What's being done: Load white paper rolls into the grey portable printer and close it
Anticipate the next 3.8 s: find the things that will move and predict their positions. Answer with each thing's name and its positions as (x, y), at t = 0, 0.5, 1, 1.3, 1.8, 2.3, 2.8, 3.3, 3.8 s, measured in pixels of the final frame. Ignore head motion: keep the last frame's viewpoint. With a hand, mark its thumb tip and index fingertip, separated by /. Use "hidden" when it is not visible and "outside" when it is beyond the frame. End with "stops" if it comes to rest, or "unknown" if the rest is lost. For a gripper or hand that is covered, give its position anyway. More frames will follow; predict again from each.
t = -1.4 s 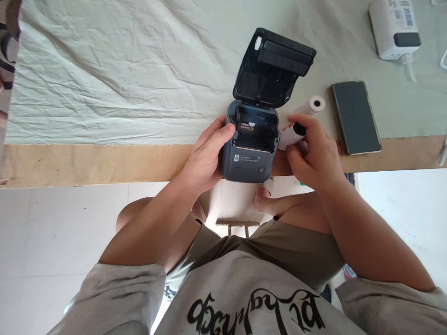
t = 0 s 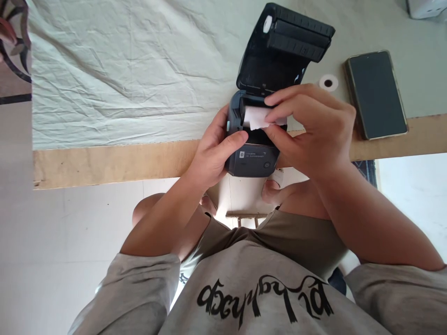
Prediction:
grey portable printer: (254, 133) (258, 133) (261, 135) (259, 135) (257, 134) (262, 135) (261, 136) (261, 139) (261, 128)
white paper roll with wide black core: (264, 117) (262, 133) (259, 163) (257, 163) (256, 157) (258, 157) (263, 132) (288, 131) hidden
left hand: (251, 119)/(250, 105) (261, 146)/(240, 91) (263, 147)/(248, 98) (264, 134)/(255, 119) (230, 120)/(247, 120) (231, 117)/(250, 123) (248, 121)/(262, 119) (250, 124)/(266, 126) (241, 113)/(260, 117)
right hand: (271, 123)/(268, 125) (313, 128)/(321, 97) unknown

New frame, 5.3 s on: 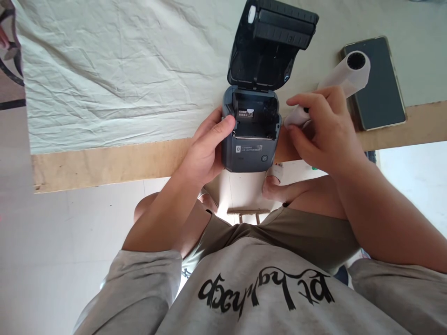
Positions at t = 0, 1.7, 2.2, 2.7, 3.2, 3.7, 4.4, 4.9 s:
white paper roll with narrow core: (298, 116) (257, 135) (255, 160) (256, 152) (251, 149) (260, 122) (262, 130) (269, 126)
left hand: (232, 111)/(250, 111) (246, 156)/(236, 93) (250, 140)/(246, 111) (227, 113)/(243, 111) (226, 112)/(242, 107) (240, 118)/(250, 103) (246, 120)/(258, 105) (244, 119)/(256, 101)
right hand: (296, 129)/(288, 103) (333, 102)/(353, 35) (262, 147)/(265, 95) (288, 122)/(279, 86) (265, 146)/(272, 88) (321, 82)/(333, 59) (264, 134)/(253, 112) (265, 138)/(266, 105)

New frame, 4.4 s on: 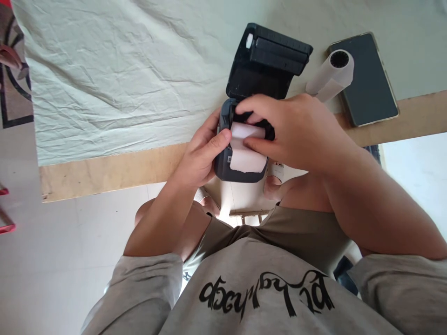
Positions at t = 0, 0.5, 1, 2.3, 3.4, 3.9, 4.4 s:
white paper roll with wide black core: (330, 75) (330, 75) (330, 75) hidden (245, 116) (244, 135) (246, 158)
white paper roll with narrow core: (248, 134) (252, 130) (319, 92) (277, 102) stops
left hand: (230, 126)/(243, 110) (228, 125)/(240, 107) (219, 116)/(230, 108) (224, 118)/(232, 108) (231, 130)/(233, 111) (236, 155)/(231, 110) (232, 160)/(231, 115)
right hand: (252, 137)/(241, 116) (253, 141)/(250, 110) (295, 97)/(311, 83) unknown

